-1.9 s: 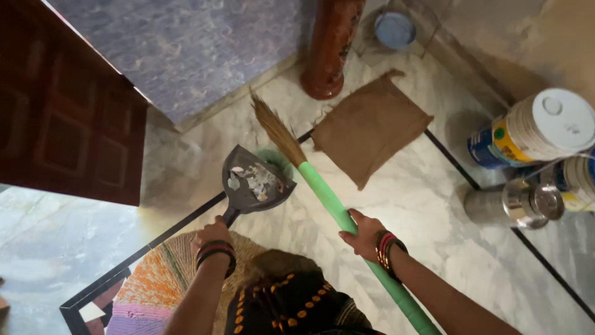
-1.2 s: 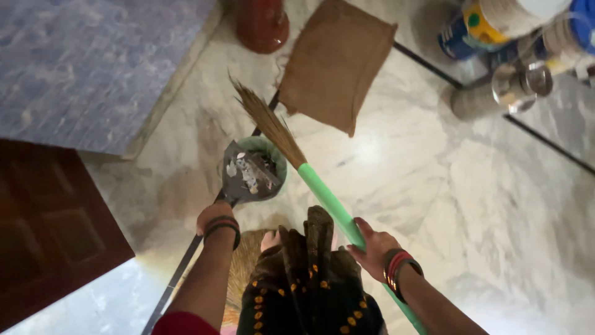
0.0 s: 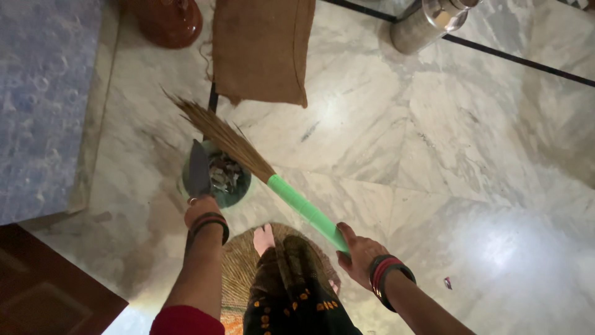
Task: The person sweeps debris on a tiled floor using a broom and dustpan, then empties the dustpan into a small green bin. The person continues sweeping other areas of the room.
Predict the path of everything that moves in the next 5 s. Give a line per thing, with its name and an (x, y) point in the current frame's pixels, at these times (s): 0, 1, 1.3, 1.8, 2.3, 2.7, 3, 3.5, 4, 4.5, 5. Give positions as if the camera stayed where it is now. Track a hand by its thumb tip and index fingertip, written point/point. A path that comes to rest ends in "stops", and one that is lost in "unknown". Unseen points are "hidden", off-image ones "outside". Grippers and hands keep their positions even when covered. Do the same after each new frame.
grass broom with green handle: (288, 194) (332, 254) (404, 313) outside outside outside outside outside outside outside outside
dark grey dustpan: (199, 170) (212, 195) (284, 217) (454, 324) outside outside outside outside outside outside outside
left hand: (208, 206)/(204, 201) (218, 215)/(206, 216) (281, 238)/(266, 235) (431, 326)/(425, 333) outside outside outside outside outside outside outside
right hand: (340, 255)/(340, 226) (381, 312)/(379, 280) outside outside outside outside outside outside outside outside outside

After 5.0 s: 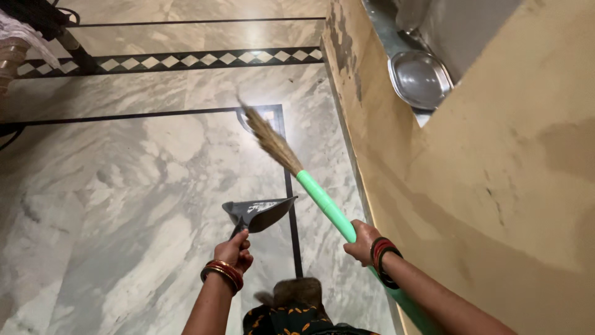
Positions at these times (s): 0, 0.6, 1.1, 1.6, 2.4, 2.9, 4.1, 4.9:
grass broom with green handle: (316, 193) (302, 123) (309, 78) (321, 42) (328, 50) (300, 57) (293, 66) (322, 37)
dark grey dustpan: (258, 213) (247, 135) (251, 95) (276, 71) (275, 54) (265, 62) (262, 60) (261, 44)
small crumpled wrapper scrap: hidden (291, 81) (291, 81) (291, 81) (291, 81) (275, 76) (212, 73) (212, 73)
left hand: (247, 230)/(245, 238) (235, 147)/(239, 149) (242, 106)/(248, 108) (269, 82)/(273, 83) (271, 63)/(275, 64) (261, 69)/(267, 72) (266, 68)/(272, 69) (270, 51)/(271, 54)
right hand: (347, 245)/(351, 231) (311, 134)/(312, 140) (312, 85)/(312, 89) (326, 50)/(325, 55) (334, 61)/(333, 65) (323, 70)/(325, 73) (322, 73)/(325, 78) (329, 48)/(331, 52)

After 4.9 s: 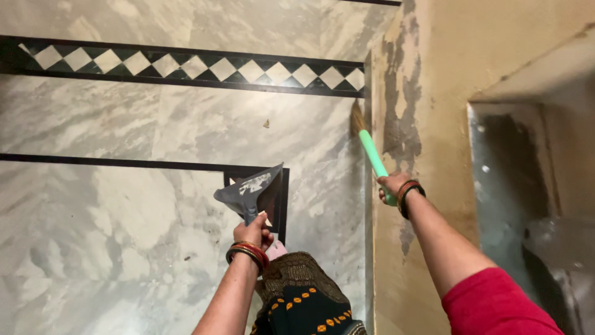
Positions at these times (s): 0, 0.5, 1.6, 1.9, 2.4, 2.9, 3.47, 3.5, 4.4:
grass broom with green handle: (369, 149) (279, 182) (368, 99) (314, 105) (315, 64) (311, 75) (240, 119) (237, 110) (205, 135)
dark grey dustpan: (250, 193) (225, 188) (264, 124) (257, 123) (263, 101) (251, 107) (204, 134) (204, 137) (160, 178)
left hand: (264, 214)/(264, 222) (243, 202)/(243, 211) (275, 142)/(274, 150) (270, 138)/(271, 145) (275, 118)/(275, 124) (266, 123)/(269, 128) (228, 143)/(233, 150) (226, 143)/(231, 151) (178, 175)/(185, 177)
right hand: (377, 179)/(379, 183) (328, 223)/(328, 213) (373, 126)/(376, 132) (352, 150)/(353, 143) (360, 117)/(362, 105) (345, 114)/(345, 112) (306, 135)/(298, 127) (306, 130)/(298, 122) (261, 139)/(258, 137)

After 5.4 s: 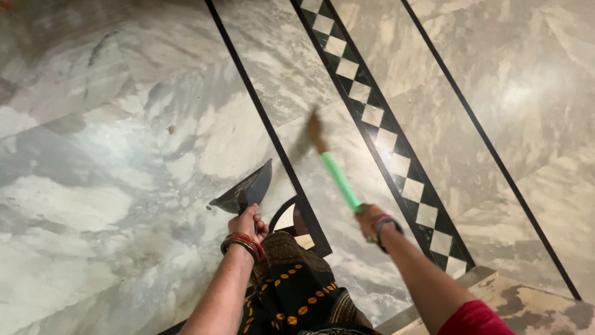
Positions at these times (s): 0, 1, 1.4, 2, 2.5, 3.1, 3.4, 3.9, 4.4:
grass broom with green handle: (332, 166) (354, 123) (269, 143) (351, 72) (308, 94) (272, 75) (342, 48) (313, 58) (236, 82)
dark grey dustpan: (245, 192) (238, 166) (234, 158) (244, 122) (242, 127) (242, 127) (252, 107) (231, 96) (210, 104)
left hand: (255, 204)/(256, 213) (249, 178)/(250, 186) (245, 165)/(250, 173) (257, 131)/(261, 139) (255, 135)/(260, 142) (256, 132)/(263, 139) (263, 114)/(269, 120) (244, 103)/(250, 110) (227, 108)/(233, 115)
right hand: (355, 215)/(357, 218) (363, 157)/(364, 160) (314, 177)/(311, 174) (367, 118)/(368, 118) (341, 132)/(340, 133) (326, 114)/(324, 107) (365, 90)/(368, 87) (341, 90)/(343, 95) (291, 101)/(288, 101)

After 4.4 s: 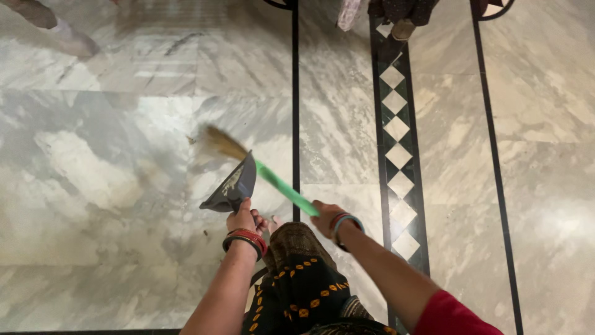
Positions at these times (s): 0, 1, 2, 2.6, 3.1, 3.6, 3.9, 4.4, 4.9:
grass broom with green handle: (268, 175) (281, 142) (389, 113) (259, 107) (305, 68) (330, 85) (257, 113) (233, 87) (315, 66)
dark grey dustpan: (232, 188) (231, 162) (258, 130) (245, 138) (235, 139) (240, 161) (232, 171) (215, 146) (237, 114)
left hand: (247, 199)/(250, 206) (242, 174)/(246, 182) (265, 144)/(268, 151) (255, 148)/(259, 156) (248, 152)/(253, 158) (264, 178)/(266, 184) (257, 181)/(260, 187) (242, 157)/(245, 161) (256, 129)/(257, 132)
right hand: (312, 221)/(311, 213) (321, 189)/(321, 183) (396, 138)/(395, 143) (301, 128)/(306, 133) (360, 127)/(365, 127) (337, 115)/(339, 132) (297, 158)/(304, 160) (277, 133)/(283, 138) (309, 109)/(309, 116)

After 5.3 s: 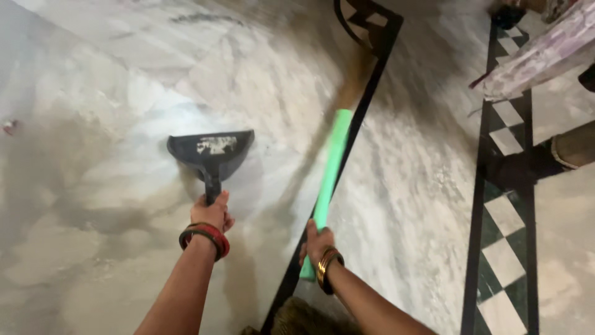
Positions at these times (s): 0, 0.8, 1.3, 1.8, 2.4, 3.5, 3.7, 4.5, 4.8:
grass broom with green handle: (339, 132) (362, 57) (407, 88) (196, 91) (271, 60) (208, 96) (196, 134) (69, 103) (154, 85)
dark grey dustpan: (211, 154) (229, 150) (223, 147) (223, 153) (226, 166) outside outside outside outside
left hand: (226, 191)/(222, 198) (219, 202)/(212, 199) (209, 210)/(191, 188) (204, 220)/(184, 198) (218, 207)/(204, 216) outside outside outside outside
right hand: (309, 218)/(309, 234) (374, 145)/(375, 161) (388, 139)/(387, 145) (277, 161)/(279, 150) (292, 121)/(298, 126) (252, 158)/(262, 164) (254, 216)/(263, 207) (142, 160)/(160, 168) (171, 124)/(183, 126)

